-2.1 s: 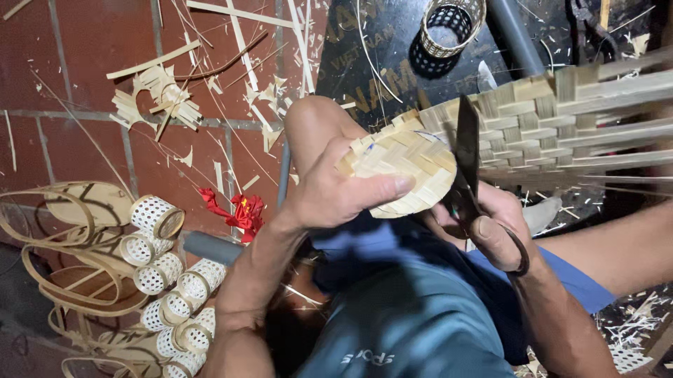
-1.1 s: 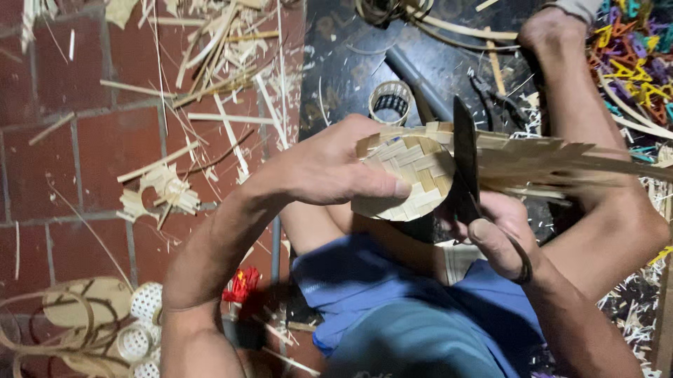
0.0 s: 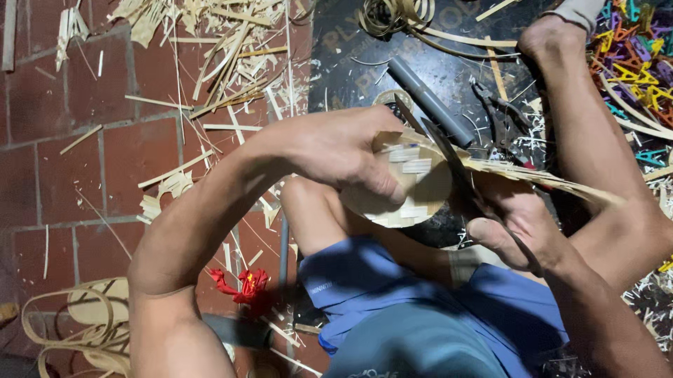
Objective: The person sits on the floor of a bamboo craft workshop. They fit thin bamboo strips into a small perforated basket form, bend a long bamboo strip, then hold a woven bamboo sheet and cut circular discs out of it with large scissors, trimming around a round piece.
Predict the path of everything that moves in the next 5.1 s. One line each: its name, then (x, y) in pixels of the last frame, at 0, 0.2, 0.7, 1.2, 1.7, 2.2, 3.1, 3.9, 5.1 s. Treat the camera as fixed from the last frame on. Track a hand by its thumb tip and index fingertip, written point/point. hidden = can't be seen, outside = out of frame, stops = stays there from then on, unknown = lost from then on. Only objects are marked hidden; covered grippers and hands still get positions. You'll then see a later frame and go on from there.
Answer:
large dark scissors: (463, 181) (450, 171) (423, 165) (513, 134) (530, 176) (453, 205) (459, 208) (453, 216) (446, 227)
woven bamboo sheet: (536, 178) (533, 169) (515, 136) (601, 131) (459, 141) stops
round woven bamboo template disc: (402, 184) (394, 187) (372, 192) (418, 171) (435, 168) (421, 174) (416, 188) (408, 211) (406, 227)
woven bamboo disc: hidden hidden hidden (420, 164) (439, 163) (423, 170) (419, 184) (409, 208) (406, 224)
left hand: (394, 200)/(402, 181) (386, 202)/(394, 183) (363, 208)/(393, 181) (374, 176)/(406, 156) (437, 178)/(445, 158) (423, 179)/(422, 163) (420, 195)/(420, 180) (414, 218)/(420, 204) (409, 233)/(421, 216)
right hand: (470, 227)/(458, 190) (461, 222)/(455, 185) (434, 205)/(425, 174) (454, 184)/(465, 146) (461, 190)/(483, 169) (450, 241)/(442, 177) (453, 245)/(442, 194) (456, 256)/(438, 212) (449, 261)/(434, 227)

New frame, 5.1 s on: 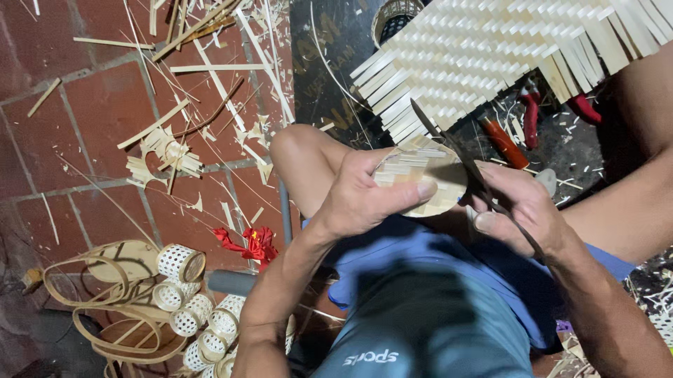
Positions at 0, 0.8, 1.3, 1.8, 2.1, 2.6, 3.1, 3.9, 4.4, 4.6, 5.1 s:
large dark scissors: (471, 174) (469, 186) (472, 192) (473, 192) (476, 191) (453, 193) (457, 194) (465, 186) (446, 170) (445, 176) (451, 131)
round woven bamboo template disc: (421, 181) (417, 196) (408, 202) (405, 205) (397, 205) (393, 207) (390, 205) (386, 208) (383, 197) (382, 200) (395, 172)
woven bamboo disc: (421, 176) (417, 193) (409, 198) (403, 202) (396, 202) (388, 206) (385, 205) (379, 208) (377, 198) (376, 200) (392, 172)
left hand: (425, 189)/(440, 165) (418, 210)/(435, 182) (408, 214)/(424, 191) (406, 217)/(419, 197) (397, 217)/(414, 194) (395, 221)/(416, 197) (390, 219)/(411, 189) (382, 220)/(405, 193) (381, 210)/(405, 180) (385, 202)/(403, 188) (377, 154)/(405, 146)
right hand: (474, 217)/(455, 173) (478, 230)/(457, 180) (470, 227)/(457, 184) (472, 227)/(459, 190) (485, 233)/(463, 184) (465, 241)/(443, 180) (460, 231)/(454, 201) (474, 221)/(462, 181) (447, 196)/(435, 148) (453, 193)/(441, 147) (419, 170)/(427, 145)

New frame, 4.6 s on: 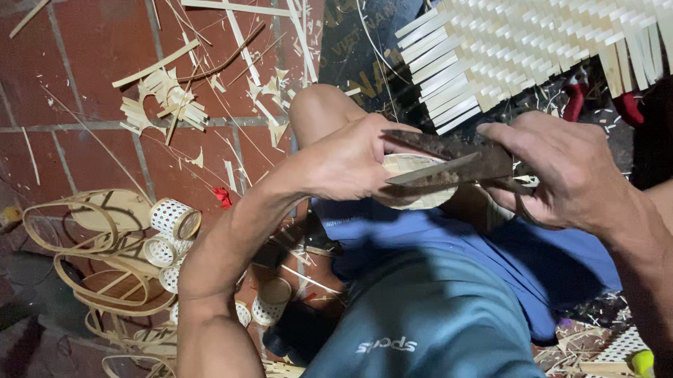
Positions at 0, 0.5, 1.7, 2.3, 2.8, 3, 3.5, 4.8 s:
large dark scissors: (486, 163) (496, 115) (605, 172) (641, 206) outside (635, 239) (619, 233) (592, 222)
woven bamboo sheet: (534, 40) (534, 40) hidden outside (606, 212) (608, 224) (614, 251) (608, 256)
round woven bamboo template disc: (416, 181) (426, 152) (517, 176) (548, 205) (580, 236) (551, 230) (549, 231) (542, 229)
woven bamboo disc: (416, 181) (426, 152) outside outside hidden hidden hidden hidden
left hand: (421, 183)/(441, 171) (413, 130)/(439, 125) unknown
right hand: (490, 182)/(488, 132) (453, 153)/(465, 127) (556, 185)/(569, 164) outside (621, 246)/(638, 231) (594, 235)/(618, 230) (594, 237)/(623, 232) (583, 240)/(604, 225)

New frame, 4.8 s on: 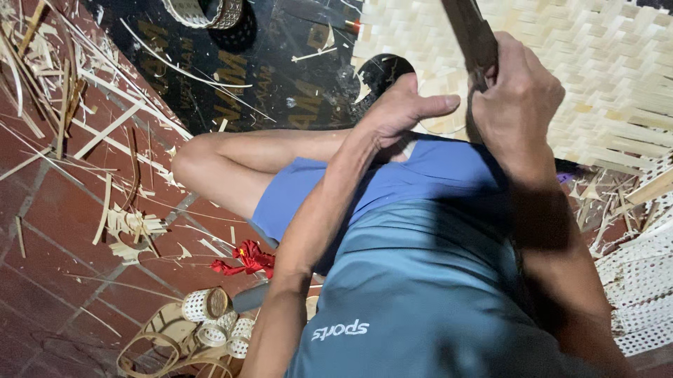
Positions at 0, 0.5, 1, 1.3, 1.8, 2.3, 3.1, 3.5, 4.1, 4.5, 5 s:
large dark scissors: (481, 50) (476, 74) (474, 72) (471, 72) (476, 69) (404, 60) (368, 57) (361, 58) (365, 65) (360, 74) (361, 73)
woven bamboo sheet: (547, 63) (534, 79) (534, 76) (530, 72) (537, 58) outside (213, 6) (200, 21) (216, 22) (220, 14) (225, 11)
round woven bamboo template disc: (450, 92) (445, 109) (447, 109) (447, 110) (445, 98) outside (302, 12) (299, 21) (308, 40) (306, 52) (301, 58)
left hand: (452, 103)/(451, 92) (453, 123)/(453, 105) (450, 128)/(455, 107) (434, 139)/(447, 112) (453, 109)/(457, 87) (300, 8)/outside (287, 26)/outside (286, 29)/(276, 4) (296, 44)/(287, 20) (297, 56)/(286, 34) (293, 64)/(288, 41)
right hand: (491, 73)/(490, 45) (488, 88)/(485, 62) (485, 91)/(483, 62) (486, 91)/(481, 62) (484, 88)/(492, 50) (404, 91)/(398, 40) (355, 105)/(349, 37) (354, 102)/(346, 39) (359, 101)/(346, 48) (354, 108)/(341, 57) (364, 110)/(345, 81)

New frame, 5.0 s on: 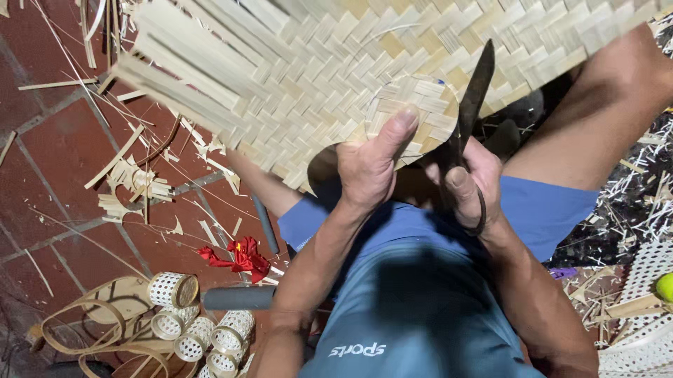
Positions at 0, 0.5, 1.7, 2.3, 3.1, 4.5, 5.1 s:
large dark scissors: (454, 145) (453, 151) (448, 156) (439, 169) (427, 161) (397, 153) (491, 84)
woven bamboo sheet: (368, 58) (393, 57) (422, 70) (420, 82) (399, 76) (364, 68) (357, 52)
round woven bamboo template disc: (412, 116) (407, 125) (396, 139) (381, 156) (366, 161) (340, 165) (307, 121)
left hand: (406, 118)/(405, 98) (402, 125)/(405, 111) (394, 140)/(403, 127) (382, 153)/(391, 142) (369, 160)/(376, 157) (347, 165)/(355, 156) (310, 120)/(315, 109)
right hand: (457, 177)/(427, 143) (455, 179)/(430, 158) (460, 182)/(436, 184) (475, 199)/(419, 179) (444, 188)/(424, 189) (416, 169)/(400, 177) (452, 152)/(441, 121)

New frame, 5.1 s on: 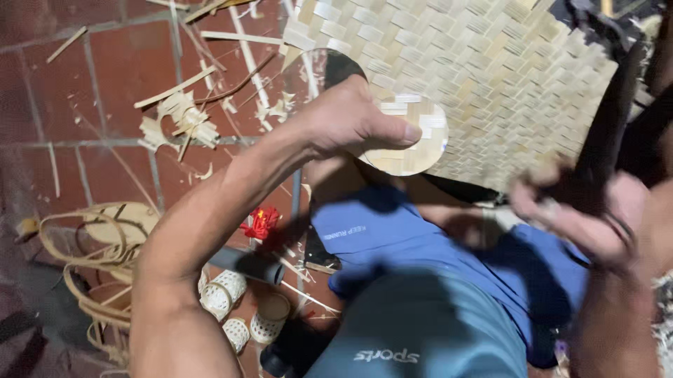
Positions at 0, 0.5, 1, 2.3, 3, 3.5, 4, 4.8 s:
large dark scissors: (597, 163) (580, 117) (595, 114) (488, 148) (500, 145) (596, 180) (647, 196) (637, 213)
woven bamboo sheet: (484, 89) (570, 27) outside (609, 69) (648, 79) outside outside outside
round woven bamboo template disc: (404, 134) (468, 118) (500, 75) (435, 90) (454, 109) (557, 130) (625, 137) (608, 160)
left hand: (411, 135)/(413, 125) (453, 85)/(464, 83) (478, 136)/(470, 105) (440, 105)/(442, 87) (462, 125)/(469, 121) (560, 151)/(570, 149) (624, 162)/(634, 160) (602, 185)/(615, 174)
right hand: (530, 211)/(527, 178) (501, 128)/(532, 109) (524, 105)/(562, 83) (504, 188)/(461, 140) (508, 189)/(465, 145) (602, 235)/(534, 165) (651, 246)/(577, 177) (638, 265)/(572, 202)

